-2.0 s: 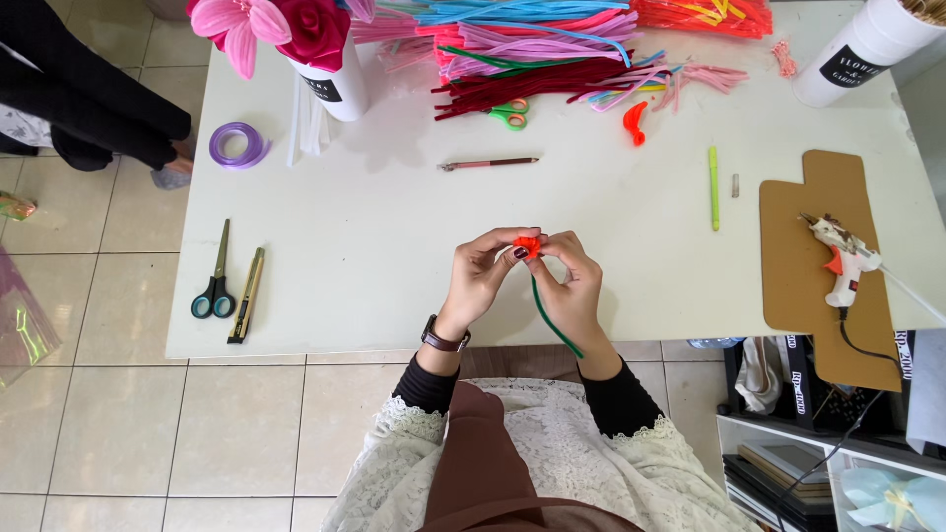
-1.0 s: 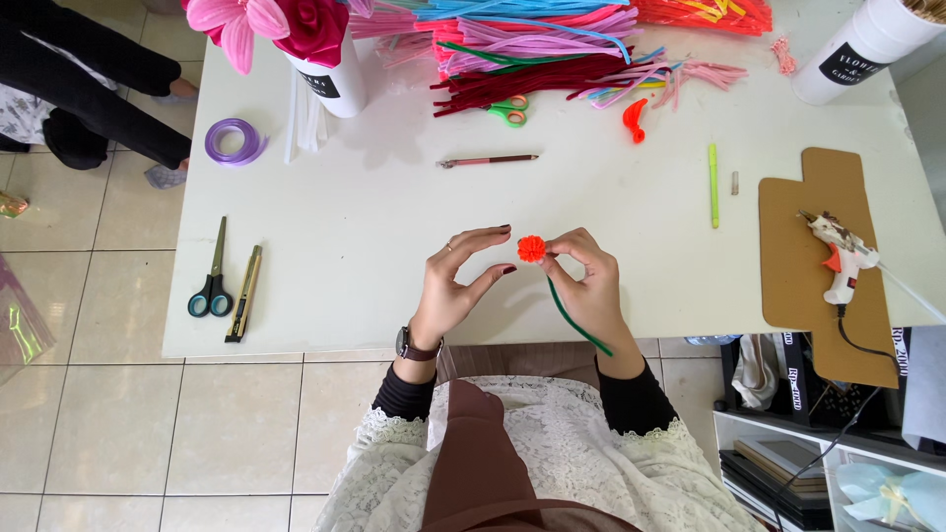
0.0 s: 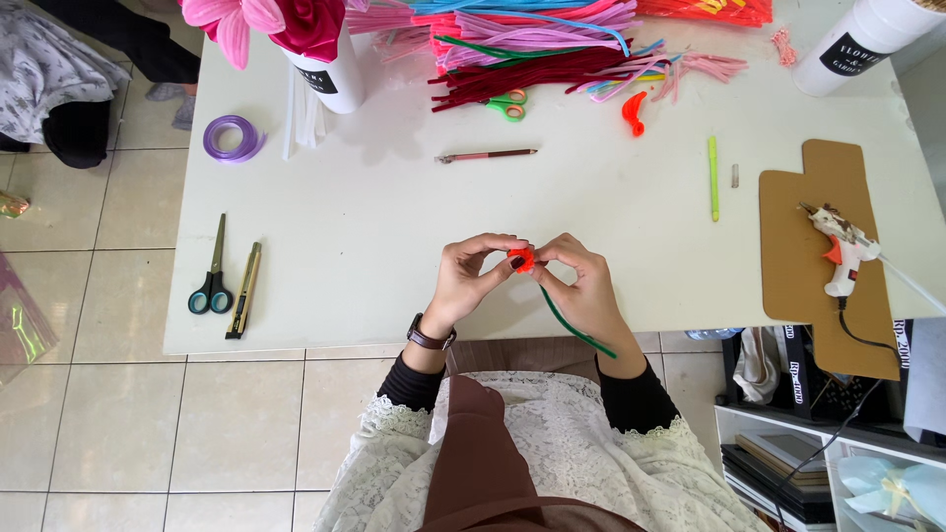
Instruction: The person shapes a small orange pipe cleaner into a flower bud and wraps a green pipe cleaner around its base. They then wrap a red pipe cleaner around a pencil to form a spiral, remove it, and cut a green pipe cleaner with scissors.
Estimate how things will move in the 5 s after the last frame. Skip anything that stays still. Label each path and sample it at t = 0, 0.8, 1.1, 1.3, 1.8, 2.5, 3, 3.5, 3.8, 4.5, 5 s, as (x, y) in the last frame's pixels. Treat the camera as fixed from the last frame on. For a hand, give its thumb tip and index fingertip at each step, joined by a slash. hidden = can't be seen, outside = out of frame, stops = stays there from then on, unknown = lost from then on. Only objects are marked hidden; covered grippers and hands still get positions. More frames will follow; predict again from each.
left hand: (522, 264)/(525, 243) (506, 273)/(501, 249) (511, 270)/(507, 254) (513, 272)/(506, 257) (511, 272)/(505, 263) (504, 272)/(514, 242) (517, 272)/(528, 241) (519, 268)/(524, 238) (510, 278)/(504, 240) (512, 276)/(506, 268) (514, 288)/(501, 255)

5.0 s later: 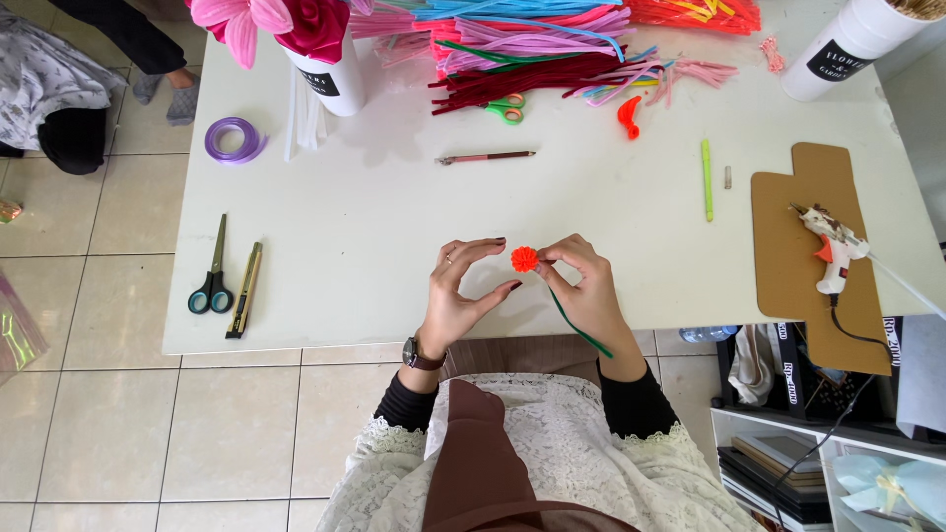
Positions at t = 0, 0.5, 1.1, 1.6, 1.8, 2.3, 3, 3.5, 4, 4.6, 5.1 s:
left hand: (516, 283)/(503, 249) (527, 276)/(516, 249) (525, 280)/(511, 248) (523, 280)/(508, 269) (505, 271)/(513, 244) (521, 273)/(532, 250) (500, 269)/(524, 240) (513, 277)/(529, 246) (517, 277)/(529, 247) (519, 279)/(522, 248) (516, 277)/(518, 248)

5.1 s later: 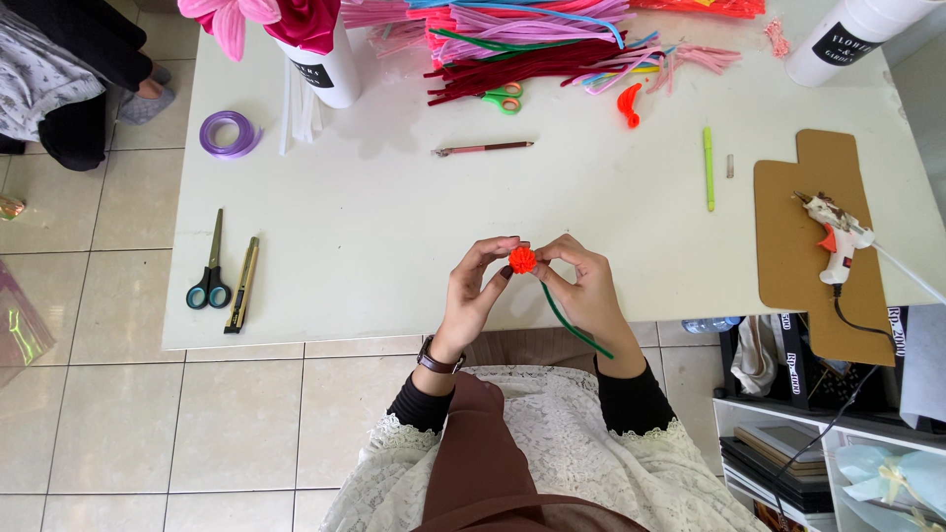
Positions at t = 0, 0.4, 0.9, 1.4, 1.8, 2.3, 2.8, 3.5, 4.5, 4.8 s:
left hand: (511, 270)/(513, 241) (506, 269)/(518, 239) (504, 269)/(510, 230) (513, 270)/(514, 228) (492, 251)/(496, 225) (505, 271)/(520, 231) (523, 265)/(530, 237) (507, 287)/(510, 243) (517, 272)/(511, 265) (514, 294)/(509, 242)

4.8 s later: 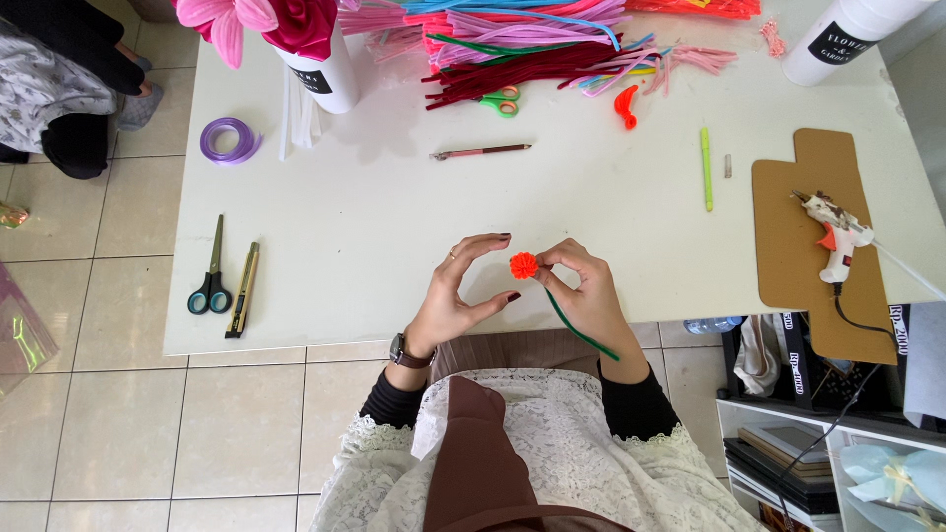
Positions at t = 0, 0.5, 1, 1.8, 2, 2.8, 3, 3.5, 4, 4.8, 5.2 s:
orange pipe cleaner flower with green stem: (523, 266) (517, 273) (524, 261) (524, 264) (521, 265) (518, 273) (518, 272) (518, 274) (516, 273) (514, 280) (511, 285)
left hand: (513, 296)/(507, 244) (511, 292)/(524, 255) (525, 291)/(516, 237) (529, 274)/(520, 252) (526, 274)/(517, 252) (508, 284)/(513, 261) (509, 281)/(510, 266) (512, 289)/(505, 265) (513, 284)/(502, 277) (518, 286)/(518, 265) (515, 299)/(521, 272)

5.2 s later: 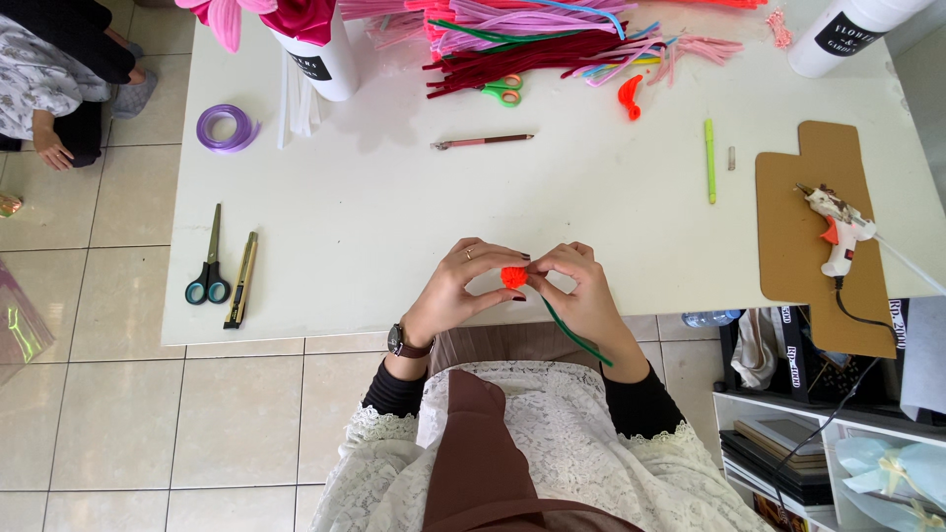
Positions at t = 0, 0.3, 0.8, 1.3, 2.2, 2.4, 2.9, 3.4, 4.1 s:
orange pipe cleaner flower with green stem: (514, 278) (511, 277) (545, 267) (540, 289) (534, 275) (533, 275) (535, 245) (530, 231) (531, 222)
left hand: (518, 292)/(525, 264) (518, 295)/(523, 259) (503, 317)/(514, 290) (530, 309)/(555, 296) (538, 295)/(548, 304) (537, 295)/(546, 308) (525, 264)/(516, 253) (518, 243)/(515, 238) (515, 230)/(519, 234)
right hand: (525, 277)/(526, 276) (521, 281)/(521, 280) (537, 285)/(536, 292) (548, 300)/(539, 318) (552, 284)/(549, 268) (549, 281)/(546, 275) (545, 257)/(548, 251) (541, 242)/(540, 238) (542, 230)/(541, 231)

